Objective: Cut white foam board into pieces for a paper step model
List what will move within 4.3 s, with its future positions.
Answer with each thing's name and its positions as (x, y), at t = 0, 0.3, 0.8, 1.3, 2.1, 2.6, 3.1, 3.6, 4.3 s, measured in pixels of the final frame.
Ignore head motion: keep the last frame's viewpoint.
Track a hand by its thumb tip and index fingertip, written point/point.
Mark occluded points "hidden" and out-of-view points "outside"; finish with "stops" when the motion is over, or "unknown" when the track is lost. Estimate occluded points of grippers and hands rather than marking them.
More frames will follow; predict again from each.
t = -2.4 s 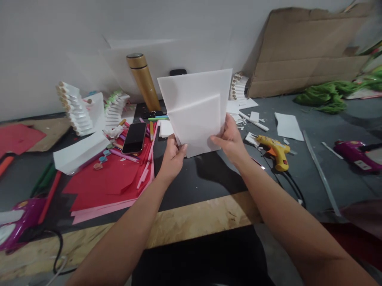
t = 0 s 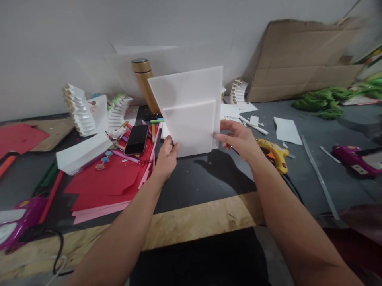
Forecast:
large white foam board: (189, 109) (197, 117) (196, 116) (197, 133) (199, 132) (210, 136) (209, 136) (210, 135) (209, 141)
small white foam board: (190, 128) (195, 133) (196, 133) (195, 141) (196, 141) (206, 145) (206, 145) (208, 144) (206, 149)
left hand: (182, 142)/(182, 135) (184, 146)/(185, 138) (186, 146)/(186, 138) (183, 140)/(181, 130) (187, 143)/(183, 130) (194, 150)/(187, 131) (194, 149)/(186, 130) (181, 142)/(191, 134) (182, 142)/(188, 136)
right hand: (216, 136)/(218, 128) (210, 146)/(214, 147) (211, 150)/(215, 150) (211, 155)/(217, 156) (213, 152)/(218, 152) (222, 140)/(225, 140) (221, 140)/(224, 142) (223, 140)/(225, 142) (220, 141)/(231, 143)

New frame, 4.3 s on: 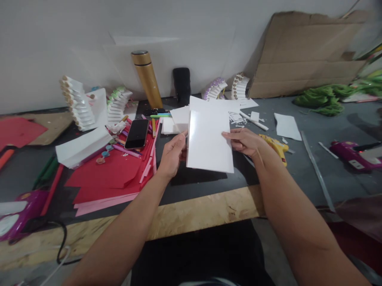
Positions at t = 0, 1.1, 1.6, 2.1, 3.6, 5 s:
large white foam board: (209, 135) (205, 140) (200, 169) stops
small white foam board: (207, 143) (200, 146) (191, 167) stops
left hand: (183, 135)/(188, 130) (194, 146)/(187, 133) (185, 160)/(191, 148) (187, 158)/(191, 151) (207, 183)/(194, 149) (214, 172)/(208, 157)
right hand: (221, 135)/(231, 138) (218, 137)/(226, 138) (238, 116)/(237, 120) (206, 158)/(204, 151) (207, 155)/(212, 157) (208, 156)/(209, 152)

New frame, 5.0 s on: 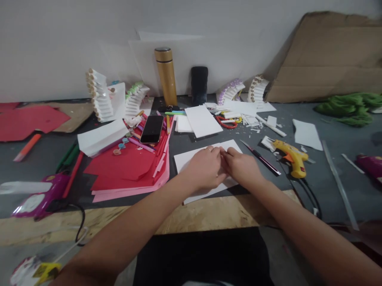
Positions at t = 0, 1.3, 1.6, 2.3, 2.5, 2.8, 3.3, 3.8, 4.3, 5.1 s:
large white foam board: (209, 169) (209, 169) (209, 169) (209, 169) (209, 169) (213, 171) (219, 167) (211, 161) (223, 152) (208, 164)
small white foam board: (201, 167) (201, 167) (201, 167) (201, 167) (201, 167) (206, 167) (208, 164) (202, 159) (190, 146) (197, 156)
left hand: (228, 174)/(222, 158) (179, 180)/(168, 160) (181, 172)/(173, 157) (218, 159)/(214, 146) (218, 159)/(215, 146) (218, 159)/(215, 146) (217, 157)/(213, 142) (215, 155)/(213, 137) (181, 128)/(176, 133) (188, 134)/(188, 138)
right hand: (222, 157)/(222, 153) (223, 155)/(220, 150) (224, 155)/(220, 149) (242, 156)/(245, 155) (237, 157)/(245, 156) (239, 150)/(243, 154) (248, 156)/(252, 151) (248, 156)/(244, 145) (261, 149)/(261, 139) (256, 142)/(246, 140)

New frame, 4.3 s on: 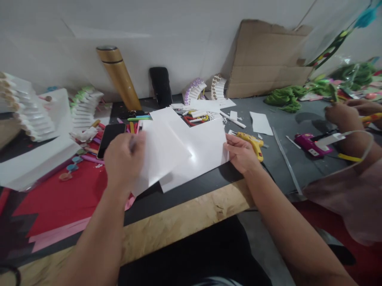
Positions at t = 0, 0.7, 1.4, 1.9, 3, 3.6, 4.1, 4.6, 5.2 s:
large white foam board: (192, 153) (179, 169) (175, 170) (177, 169) (187, 166) (187, 168) (186, 155) (182, 153) (186, 155)
small white foam board: (158, 153) (166, 162) (167, 167) (170, 165) (172, 159) (169, 162) (171, 151) (170, 152) (173, 155)
left hand: (141, 137)/(139, 142) (152, 142)/(154, 145) (145, 149)/(142, 156) (146, 150)/(140, 163) (151, 143)/(153, 145) (151, 144)/(157, 143) (143, 142)/(145, 141) (140, 138)/(144, 138) (153, 140)/(150, 135)
right hand: (224, 145)/(224, 136) (218, 140)/(210, 138) (190, 184)/(180, 147) (193, 184)/(185, 144) (194, 179)/(189, 142) (191, 184)/(186, 146) (217, 122)/(213, 126) (206, 134)/(206, 131) (188, 149)/(201, 117)

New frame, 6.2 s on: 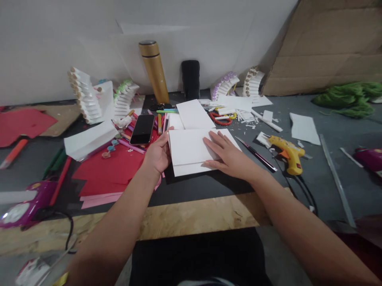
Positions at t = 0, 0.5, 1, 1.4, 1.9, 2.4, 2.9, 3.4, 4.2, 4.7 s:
large white foam board: (206, 153) (206, 153) (206, 155) (206, 155) (205, 154) (204, 153) (204, 153) (204, 154) (203, 126) (213, 165)
small white foam board: (195, 147) (195, 148) (196, 151) (196, 151) (195, 150) (194, 150) (194, 150) (195, 151) (194, 128) (220, 171)
left hand: (169, 135)/(172, 128) (174, 136)/(174, 129) (170, 133)/(174, 132) (169, 132)/(177, 131) (169, 132)/(179, 127) (169, 132)/(177, 128) (169, 132)/(176, 128) (176, 134)/(175, 130) (175, 135)/(165, 133) (180, 132)/(180, 133)
right hand: (206, 164)/(202, 139) (215, 163)/(208, 146) (209, 169)/(207, 140) (209, 169)/(207, 143) (210, 168)/(207, 142) (207, 167)/(206, 142) (207, 168)/(206, 143) (207, 168)/(206, 144) (234, 126)/(227, 130) (228, 149)/(219, 136)

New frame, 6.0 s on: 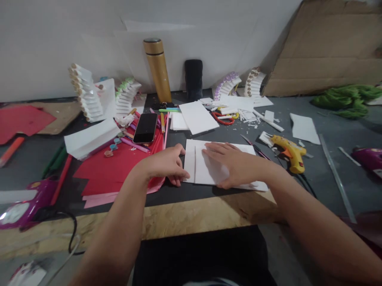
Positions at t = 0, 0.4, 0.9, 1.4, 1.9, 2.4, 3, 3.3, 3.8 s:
small white foam board: (221, 165) (212, 164) (211, 164) (210, 164) (210, 163) (210, 159) stops
left hand: (191, 177)/(188, 158) (188, 173)/(185, 157) (186, 170)/(187, 155) (187, 169)/(188, 156) (186, 171)/(190, 159) (178, 143)/(179, 141) (208, 173)/(212, 176) (227, 182)/(226, 163) (227, 184)/(227, 161)
right hand: (218, 186)/(202, 152) (204, 187)/(196, 151) (205, 187)/(193, 152) (204, 187)/(192, 152) (204, 187)/(190, 152) (203, 187)/(191, 148) (208, 184)/(195, 146) (256, 154)/(254, 148) (250, 156)/(243, 149)

